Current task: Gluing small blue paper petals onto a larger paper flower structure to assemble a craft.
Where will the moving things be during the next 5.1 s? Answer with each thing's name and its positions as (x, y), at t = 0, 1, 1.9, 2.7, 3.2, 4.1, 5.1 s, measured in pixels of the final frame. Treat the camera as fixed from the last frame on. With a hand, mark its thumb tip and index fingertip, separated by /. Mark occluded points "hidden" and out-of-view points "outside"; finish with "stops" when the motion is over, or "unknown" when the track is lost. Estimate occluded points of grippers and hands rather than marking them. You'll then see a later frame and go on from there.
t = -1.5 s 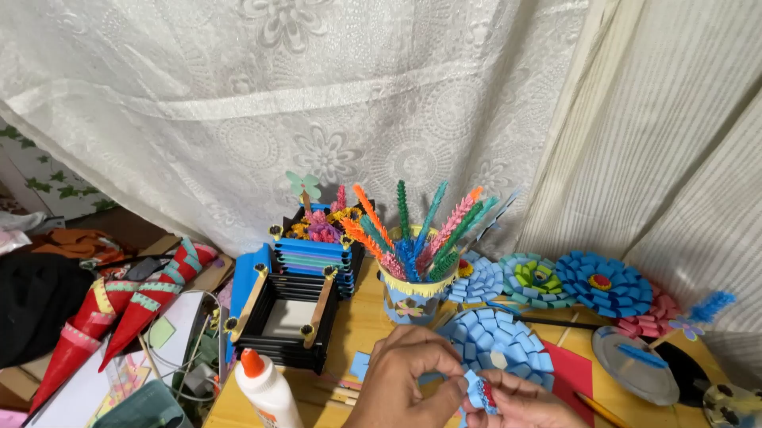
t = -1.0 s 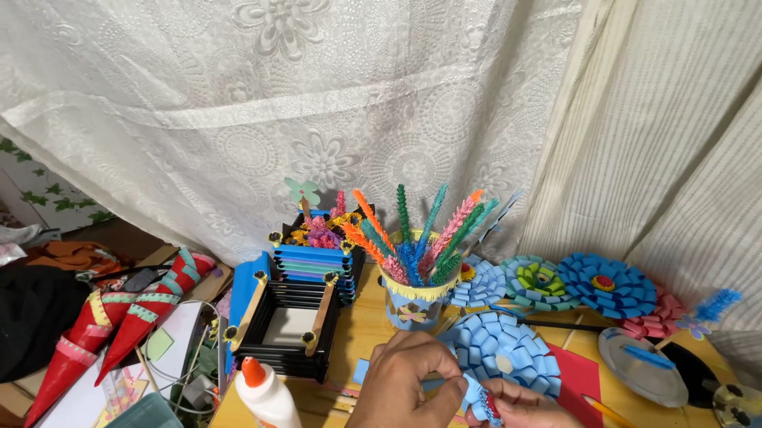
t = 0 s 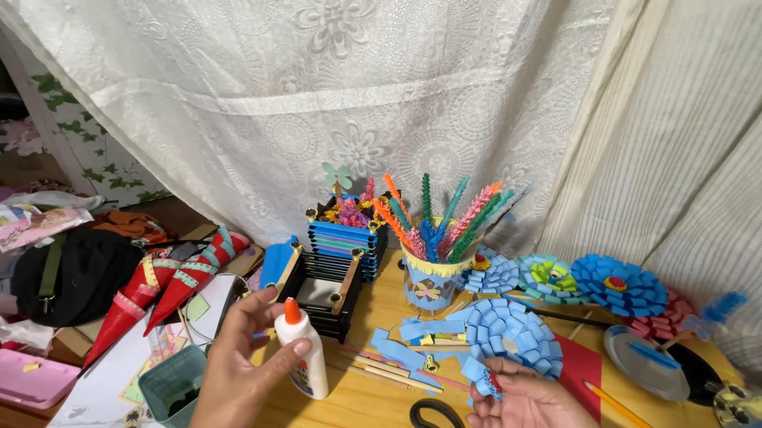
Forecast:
white Elmer's glue bottle with orange cap: (302, 352) (365, 361) (436, 286) (371, 289) (403, 291) (418, 303) (414, 301)
small rolled blue paper flower with red center: (483, 378) (495, 375) (508, 356) (500, 369) (505, 381) stops
left hand: (304, 335)/(278, 291) (364, 392)/(357, 375) (435, 325)/(414, 274) (352, 260)/(359, 259) (427, 311)/(411, 276) (443, 322)/(418, 283) (437, 320)/(412, 283)
right hand: (499, 379)/(481, 362) (512, 394)/(500, 374) (524, 359)/(513, 337) (517, 370)/(506, 355) (523, 382)/(501, 367) (516, 381)/(496, 370) (518, 383)/(501, 373)

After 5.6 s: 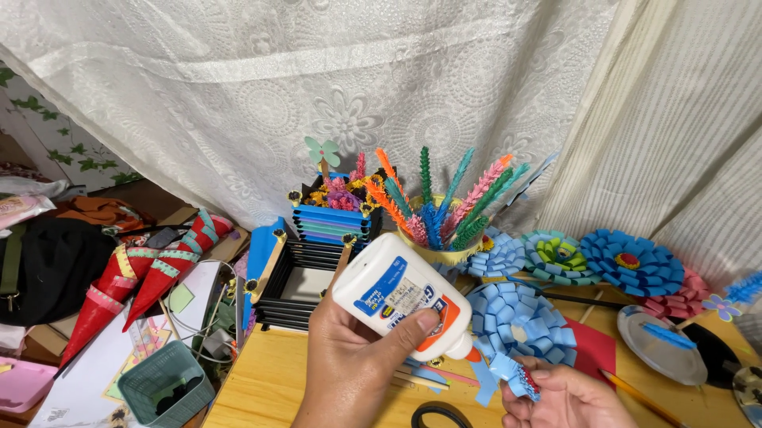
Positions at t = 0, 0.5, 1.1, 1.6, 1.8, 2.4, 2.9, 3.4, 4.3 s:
white Elmer's glue bottle with orange cap: (404, 302) (387, 351) (341, 352) (322, 358) (321, 360) (327, 377) stops
small rolled blue paper flower with red center: (517, 377) (508, 360) (503, 363) (498, 368) (500, 371) (503, 380) (505, 398) (498, 404) (498, 391)
left hand: (432, 315)/(396, 262) (405, 334)/(408, 328) (312, 376)/(329, 368) (314, 384)/(321, 375) (333, 379)/(330, 363) (469, 392)/(453, 399) (494, 393)/(487, 394) (477, 399)/(477, 407) (468, 397)/(479, 395)
right hand: (536, 375)/(515, 360) (524, 361)/(512, 355) (518, 360)/(506, 350) (511, 363)/(502, 351) (509, 365)/(499, 355) (512, 373)/(497, 361) (502, 386)/(490, 374) (495, 396)/(482, 384) (503, 383)/(496, 369)

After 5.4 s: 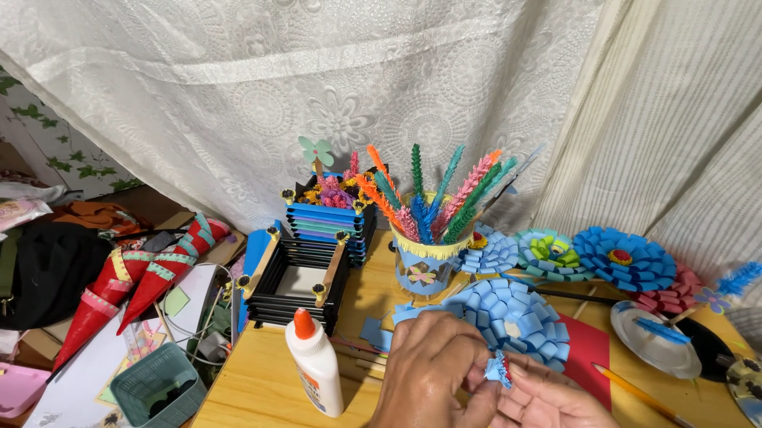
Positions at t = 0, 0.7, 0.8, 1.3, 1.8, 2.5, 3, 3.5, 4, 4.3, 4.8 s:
left hand: (489, 384)/(472, 380) (488, 396)/(478, 367) (479, 384)/(481, 365) (473, 364)/(477, 368) (467, 375)/(477, 374) (496, 385)/(473, 384) (484, 382)/(479, 374) (496, 372)/(485, 374) (490, 359)/(483, 385) (497, 380)/(489, 373) (491, 373)/(483, 370)

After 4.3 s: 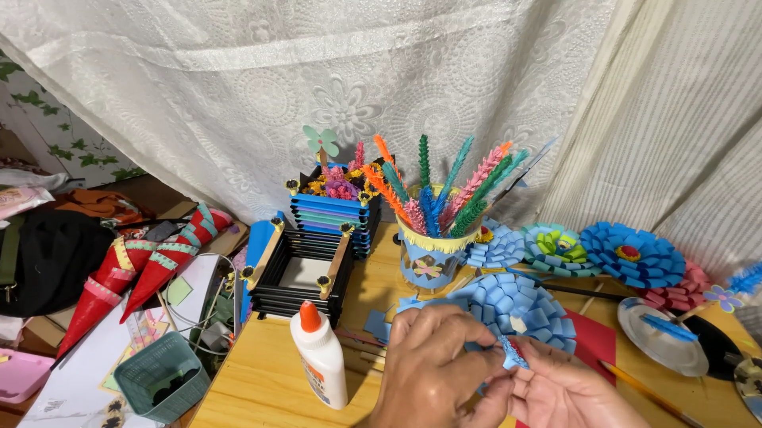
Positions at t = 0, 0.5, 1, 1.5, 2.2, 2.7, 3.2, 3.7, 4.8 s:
left hand: (509, 371)/(500, 364) (503, 364)/(494, 361) (514, 360)/(504, 344) (512, 363)/(503, 341) (497, 363)/(497, 343) unknown
right hand: (521, 347)/(505, 339) (525, 353)/(501, 334) (522, 362)/(512, 333) (532, 354)/(516, 332) (519, 382)/(501, 342) (521, 388)/(501, 366) (514, 328)/(499, 306) (547, 342)/(539, 325) (526, 372)/(500, 345)

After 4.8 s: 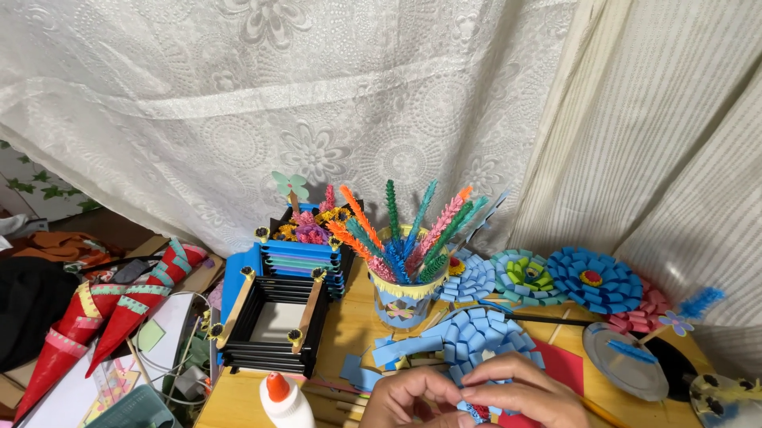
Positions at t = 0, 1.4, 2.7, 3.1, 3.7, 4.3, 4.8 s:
left hand: (472, 415)/(465, 398) (469, 406)/(467, 401) (470, 408)/(463, 403) (473, 399)/(470, 409) (465, 394)/(462, 402) (467, 400)/(464, 410) (470, 407)/(468, 386)
right hand: (484, 427)/(460, 397) (469, 421)/(455, 403) (474, 420)/(468, 398) (482, 420)/(473, 398) (479, 424)/(469, 383) (480, 421)/(470, 381) (481, 420)/(476, 389)

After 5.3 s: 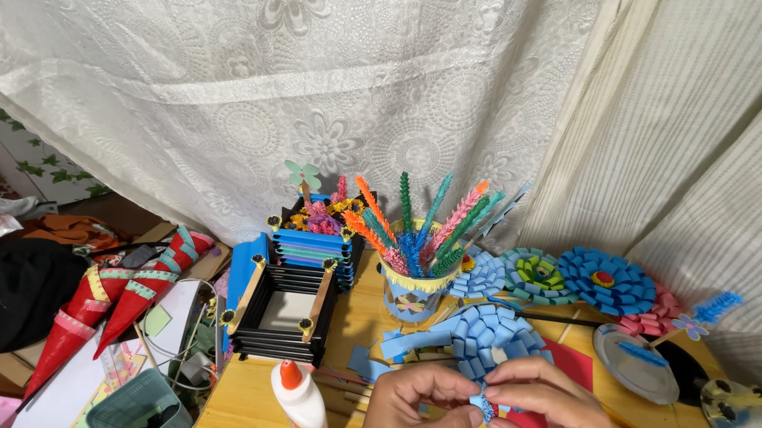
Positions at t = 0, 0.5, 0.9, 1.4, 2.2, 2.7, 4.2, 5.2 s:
small rolled blue paper flower with red center: (482, 407) (486, 406) (490, 406) (488, 412) (481, 412) (483, 405) (481, 384) (479, 399)
left hand: (486, 412)/(483, 389) (487, 414)/(485, 390) (488, 417)/(487, 394) (489, 417)/(490, 406) (483, 412)/(485, 396) (478, 406)/(479, 396) (474, 404)/(481, 383) (465, 403)/(473, 383)
right hand: (492, 423)/(481, 395) (490, 416)/(488, 395) (503, 423)/(496, 395) outside/(490, 412) (491, 427)/(479, 407) (487, 419)/(481, 386) (500, 383)/(482, 361) (491, 419)/(486, 387)

